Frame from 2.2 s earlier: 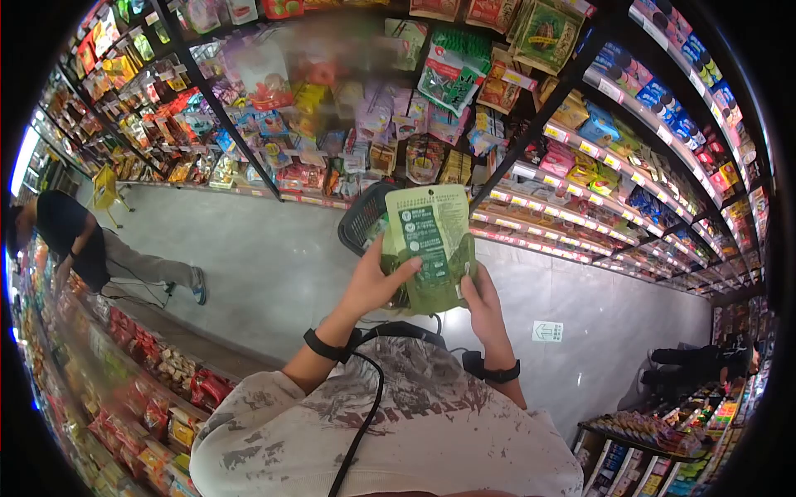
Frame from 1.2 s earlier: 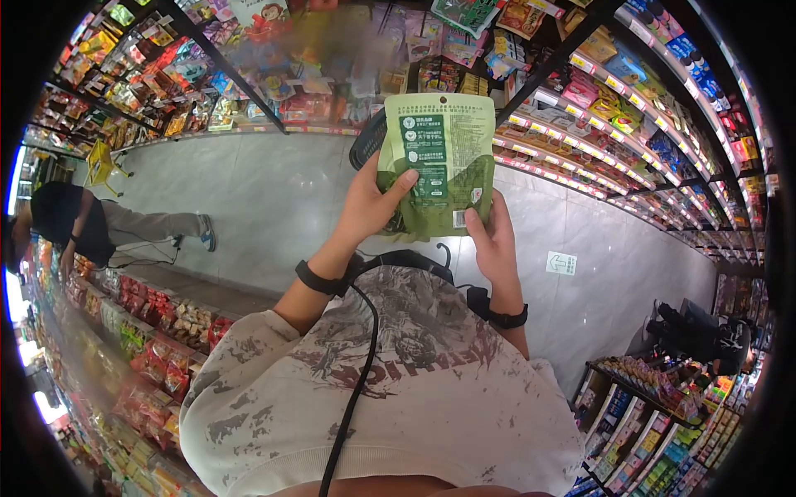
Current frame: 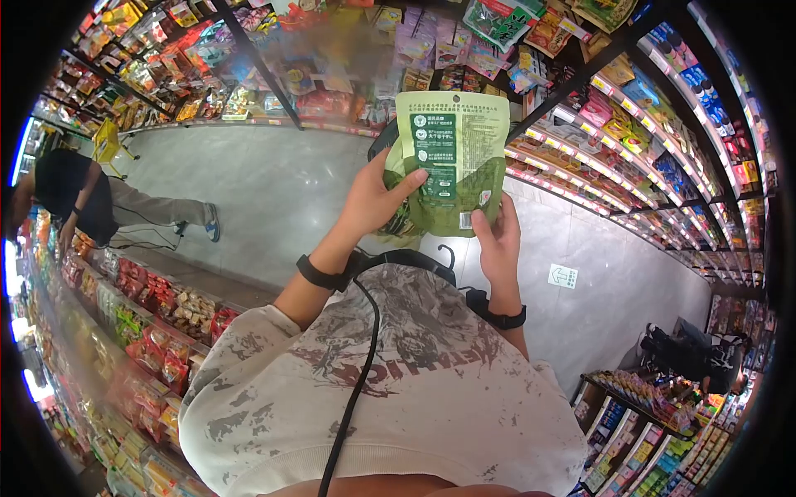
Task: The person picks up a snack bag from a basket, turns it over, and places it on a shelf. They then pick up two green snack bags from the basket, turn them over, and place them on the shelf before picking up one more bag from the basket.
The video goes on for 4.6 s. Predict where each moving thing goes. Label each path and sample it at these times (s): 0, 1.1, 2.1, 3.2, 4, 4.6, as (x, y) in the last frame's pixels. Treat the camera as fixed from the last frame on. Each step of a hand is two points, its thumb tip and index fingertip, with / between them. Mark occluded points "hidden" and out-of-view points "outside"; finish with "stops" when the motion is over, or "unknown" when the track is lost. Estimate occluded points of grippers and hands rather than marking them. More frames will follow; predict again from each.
light green sunflower seed bag: (451, 163) (488, 170) (443, 145) (301, 169) (359, 171) (541, 182)
light green sunflower seed bag: (400, 209) (437, 218) (397, 197) (277, 204) (329, 207) (486, 210)
left hand: (423, 173)/(416, 153) (462, 180)/(458, 161) (421, 156)/(417, 146) (283, 186)/(274, 173) (335, 187)/(325, 176) (490, 201)/(480, 184)
right hand: (476, 211)/(483, 188) (508, 216)/(517, 191) (461, 189)/(480, 161) (299, 218)/(310, 151) (358, 231)/(376, 154) (558, 223)/(544, 203)

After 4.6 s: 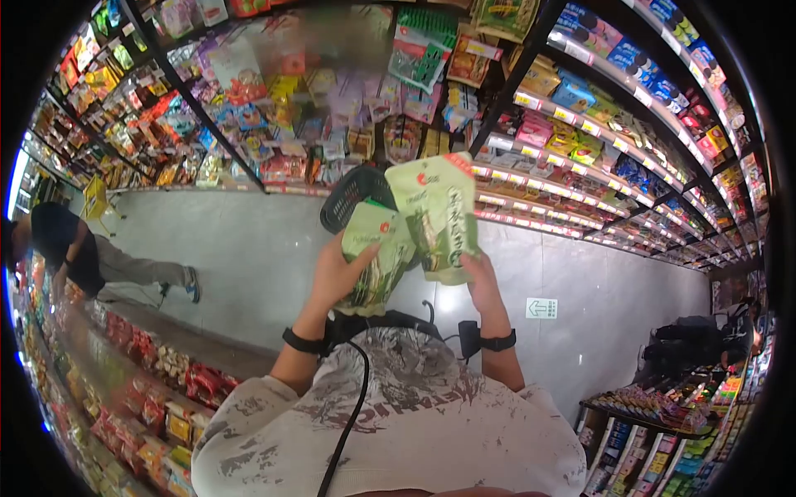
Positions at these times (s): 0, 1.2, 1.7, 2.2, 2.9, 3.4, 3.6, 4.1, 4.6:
light green sunflower seed bag: (438, 217) (422, 121) (469, 115) (451, 120) (387, 127) (385, 118) (380, 102) (405, 117) (408, 155)
light green sunflower seed bag: (374, 257) (388, 156) (432, 145) (415, 157) (358, 173) (330, 149) (330, 150) (352, 156) (355, 186)
left hand: (375, 248)/(368, 233) (405, 131)/(399, 125) (451, 129)/(439, 123) (437, 141)/(419, 131) (375, 147)/(361, 139) (321, 136)/(319, 139) (318, 139)/(316, 143) (342, 144)/(340, 147) (344, 173)/(340, 179)
right hand: (460, 257)/(449, 239) (449, 152)/(437, 154) (479, 109)/(476, 106) (453, 106)/(453, 104) (392, 101)/(391, 102) (400, 96)/(398, 94) (398, 87)/(392, 86) (422, 108)/(418, 108) (423, 133)/(413, 141)

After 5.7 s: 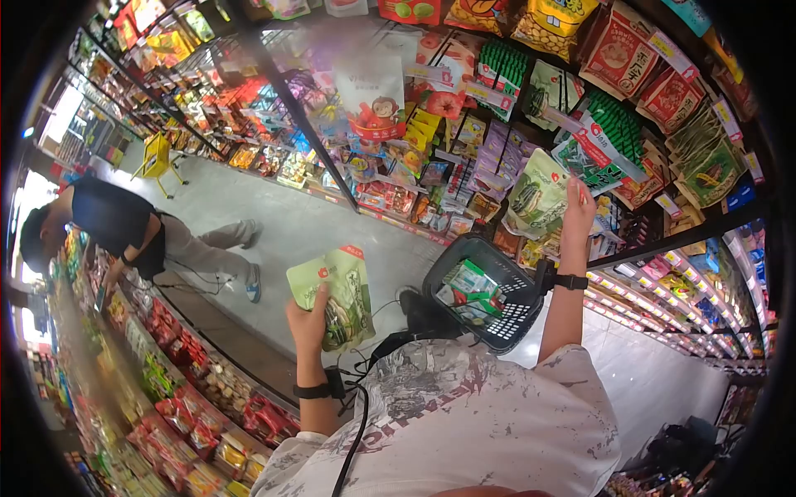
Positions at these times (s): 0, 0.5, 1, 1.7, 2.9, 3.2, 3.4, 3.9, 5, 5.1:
light green sunflower seed bag: (537, 195) (536, 138) (536, 137) (537, 140) (541, 94) stops
light green sunflower seed bag: (335, 298) (331, 210) (329, 188) (336, 185) (370, 160) (388, 153) (371, 158) (308, 157) (329, 140) (342, 135)
left hand: (322, 285)/(321, 283) (325, 194)/(323, 198) (324, 174)/(323, 176) (329, 169)/(328, 172) (357, 144)/(361, 149) (374, 156)/(380, 136) (343, 162)/(354, 129) (289, 159)/(278, 141) (297, 132)/(297, 123) (310, 125)/(309, 117)
right hand: (574, 179)/(570, 177) (568, 139)/(567, 140) (569, 138)/(570, 136) (573, 139)/(576, 134) (471, 173)/(471, 166) (375, 193)/(397, 144) (359, 185)/(364, 161) (341, 153)/(326, 164) (374, 124)/(355, 134) (388, 122)/(370, 132)

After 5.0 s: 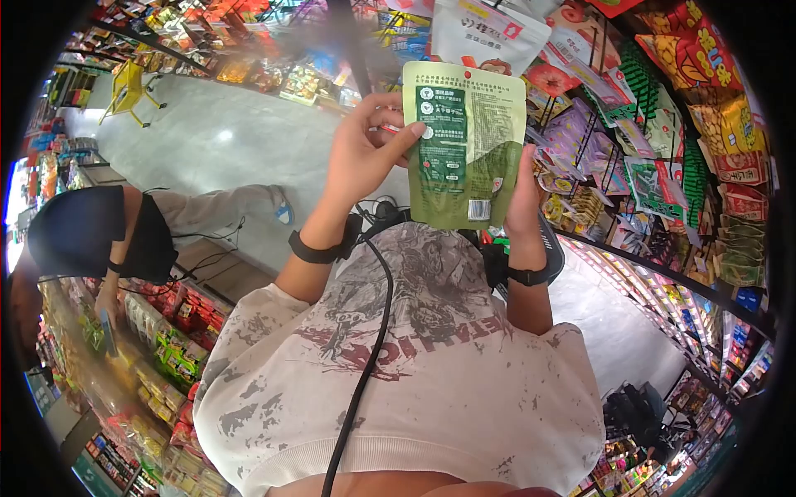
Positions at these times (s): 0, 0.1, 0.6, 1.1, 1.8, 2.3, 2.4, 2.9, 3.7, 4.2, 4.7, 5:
light green sunflower seed bag: (463, 145) (482, 143) (525, 150) (505, 147) (483, 149) (488, 150) (490, 152) (523, 156) (583, 179) (596, 181) (597, 182) (602, 189)
left hand: (419, 127)/(407, 100) (445, 123)/(430, 96) (501, 125)/(489, 99) (474, 126)/(462, 99) (446, 130)/(434, 104) (452, 131)/(439, 103) (455, 133)/(441, 106) (495, 135)/(488, 113) (576, 157)/(571, 139) (586, 162)/(582, 147) (591, 166)/(587, 148) (594, 176)/(597, 164)
right hand: (531, 143)/(488, 132) (546, 145)/(506, 134) (579, 159)/(538, 144) (562, 153)/(520, 139) (543, 153)/(501, 142) (547, 156)/(505, 143) (549, 158)/(506, 144) (574, 169)/(534, 152) (615, 200)/(585, 182) (626, 199)/(596, 183) (626, 197)/(598, 183) (624, 200)/(628, 190)

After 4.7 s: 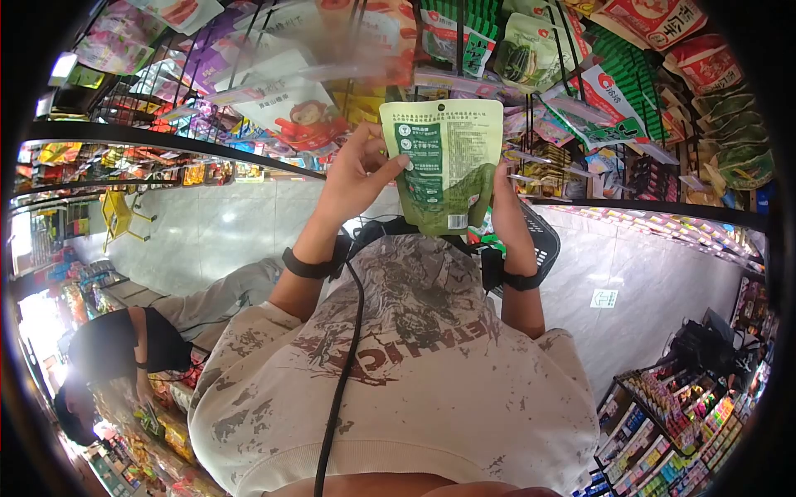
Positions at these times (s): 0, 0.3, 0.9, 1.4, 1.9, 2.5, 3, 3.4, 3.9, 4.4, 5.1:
light green sunflower seed bag: (442, 166) (439, 176) (478, 172) (488, 185) (550, 122) (540, 113) (539, 121) (541, 123) (545, 99) stops
left hand: (406, 159)/(394, 140) (417, 168)/(416, 151) (463, 208)/(489, 141) (484, 188)/(490, 160) (420, 160)/(428, 147) (410, 172)/(419, 166) (388, 179)/(398, 173) (383, 198)/(394, 188) (310, 240)/(321, 228) (294, 305)/(303, 296) (463, 399)/(468, 379)
right hand: (501, 160)/(469, 159) (487, 169)/(490, 151) (506, 167)/(503, 163) (528, 165)/(528, 161) (590, 118)/(598, 116) (588, 109)/(585, 96) (579, 92)/(576, 86) (579, 88)/(576, 88) (587, 83)/(583, 76) (520, 249)/(521, 245) (544, 383)/(543, 378)

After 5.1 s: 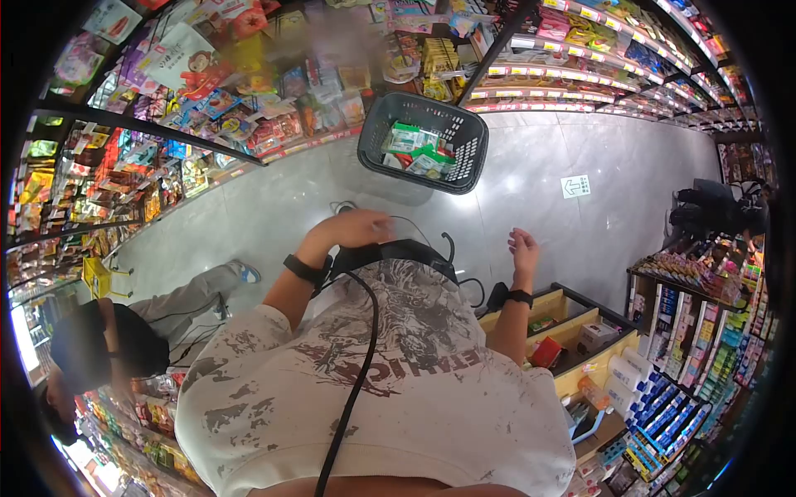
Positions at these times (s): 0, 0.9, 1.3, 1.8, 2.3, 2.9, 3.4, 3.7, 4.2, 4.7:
green and white snack pouch: (427, 165) (427, 165) (425, 161) (426, 148) (405, 122) (241, 242) (183, 247) (152, 220) (122, 199) (127, 196)
green and white snack pouch: hidden hidden (429, 160) (430, 159) (421, 114) (234, 217) (172, 236) (143, 210) (124, 165) (135, 166)
left hand: (391, 239)/(393, 221) (357, 243)/(369, 222) (367, 249)/(377, 244) (373, 229)/(384, 226) (374, 172)/(349, 141) (252, 256)/(242, 232) (190, 258)/(169, 229) (154, 224)/(150, 209) (113, 199)/(113, 191) (114, 198)/(119, 190)
right hand: (516, 232)/(513, 229) (439, 167)/(440, 169) (433, 162)/(442, 153) (432, 162)/(436, 163) (436, 128)/(444, 125) (230, 226)/(230, 213) (173, 229)/(170, 219) (142, 203)/(140, 193) (124, 175)/(128, 165) (134, 179)/(142, 173)

